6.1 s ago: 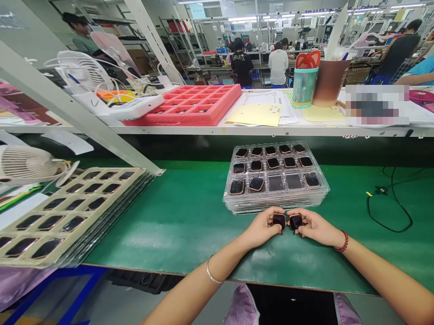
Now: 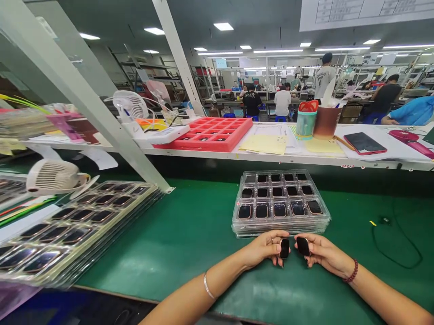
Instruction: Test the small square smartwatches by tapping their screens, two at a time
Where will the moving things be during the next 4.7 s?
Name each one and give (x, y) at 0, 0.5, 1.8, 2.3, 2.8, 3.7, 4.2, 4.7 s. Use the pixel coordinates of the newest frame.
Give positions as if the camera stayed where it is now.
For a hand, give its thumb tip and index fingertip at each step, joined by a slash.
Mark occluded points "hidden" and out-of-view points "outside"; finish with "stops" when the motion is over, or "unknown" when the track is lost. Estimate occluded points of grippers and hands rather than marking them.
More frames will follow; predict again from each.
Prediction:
left hand: (283, 248)/(290, 236) (288, 252)/(292, 236) (288, 249)/(291, 245) (289, 250)/(291, 245) (287, 253)/(289, 243) (290, 251)/(291, 239) (289, 256)/(292, 245) (290, 251)/(292, 248)
right hand: (308, 246)/(297, 238) (304, 247)/(295, 234) (302, 248)/(298, 245) (302, 248)/(298, 245) (303, 252)/(296, 241) (302, 253)/(296, 242) (303, 255)/(295, 244) (302, 248)/(296, 247)

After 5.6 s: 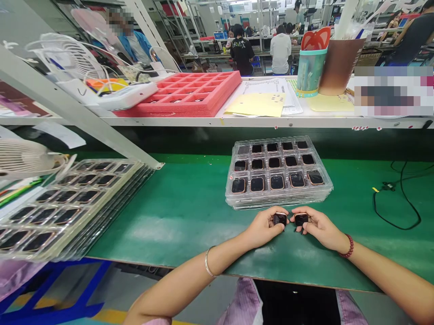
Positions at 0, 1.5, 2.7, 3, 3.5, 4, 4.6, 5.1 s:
left hand: (285, 228)/(289, 216) (279, 229)/(286, 211) (285, 224)/(287, 214) (286, 223)/(287, 218) (286, 218)/(290, 217) (285, 224)/(289, 212) (283, 224)/(286, 212) (282, 224)/(288, 207)
right hand: (300, 224)/(293, 214) (304, 228)/(293, 212) (301, 226)/(292, 217) (300, 223)/(293, 219) (300, 224)/(296, 225) (300, 227)/(295, 219) (303, 228)/(293, 217) (302, 230)/(295, 221)

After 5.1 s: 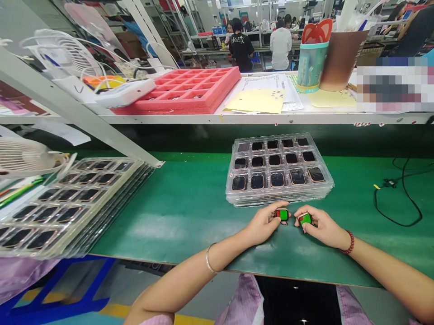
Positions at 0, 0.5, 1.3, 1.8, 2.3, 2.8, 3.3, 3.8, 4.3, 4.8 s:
square smartwatch with rose-gold case: (282, 215) (283, 218) (280, 216) (280, 213) (277, 205) (285, 217) stops
square smartwatch with rose-gold case: (304, 219) (310, 220) (302, 217) (301, 214) (311, 203) (307, 213) (307, 218) stops
left hand: (282, 221)/(289, 204) (283, 215)/(291, 211) (283, 224)/(288, 210) (286, 227)/(287, 206) (273, 198)/(289, 212) (288, 228)/(291, 208) (288, 225)/(291, 210) (287, 229)/(291, 210) stops
right hand: (303, 227)/(295, 218) (303, 223)/(300, 223) (304, 227)/(294, 213) (303, 227)/(295, 205) (315, 196)/(300, 209) (303, 223)/(299, 208) (303, 226)/(298, 215) stops

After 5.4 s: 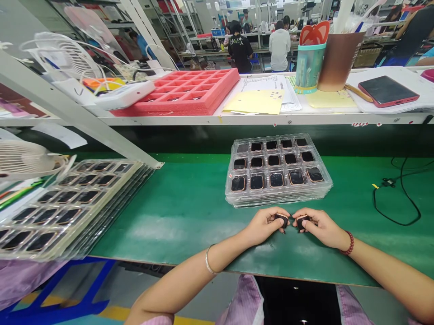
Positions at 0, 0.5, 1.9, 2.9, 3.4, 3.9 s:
square smartwatch with rose-gold case: (281, 220) (282, 218) (302, 300) (279, 212) (265, 248) (264, 245)
square smartwatch with rose-gold case: (303, 221) (305, 220) (308, 221) (302, 211) (339, 243) hidden
left hand: (288, 223)/(290, 217) (284, 226)/(291, 211) outside/(305, 256) (281, 223)/(283, 208) (269, 272)/(280, 231) (247, 287)/(265, 234)
right hand: (301, 225)/(292, 219) (303, 227)/(295, 219) (314, 220)/(302, 212) (302, 217)/(294, 203) (339, 257)/(312, 215) unknown

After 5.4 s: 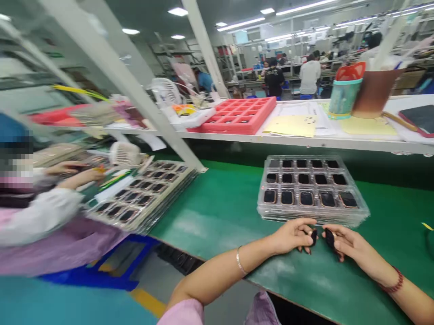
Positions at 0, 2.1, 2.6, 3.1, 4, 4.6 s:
square smartwatch with rose-gold case: (313, 237) (288, 262) hidden hidden (173, 166) (173, 166)
square smartwatch with rose-gold case: (330, 239) (333, 245) hidden hidden (306, 158) (307, 155)
left hand: (316, 244)/(318, 224) (290, 280)/(298, 248) unknown
right hand: (332, 241)/(322, 229) (332, 251)/(322, 237) unknown

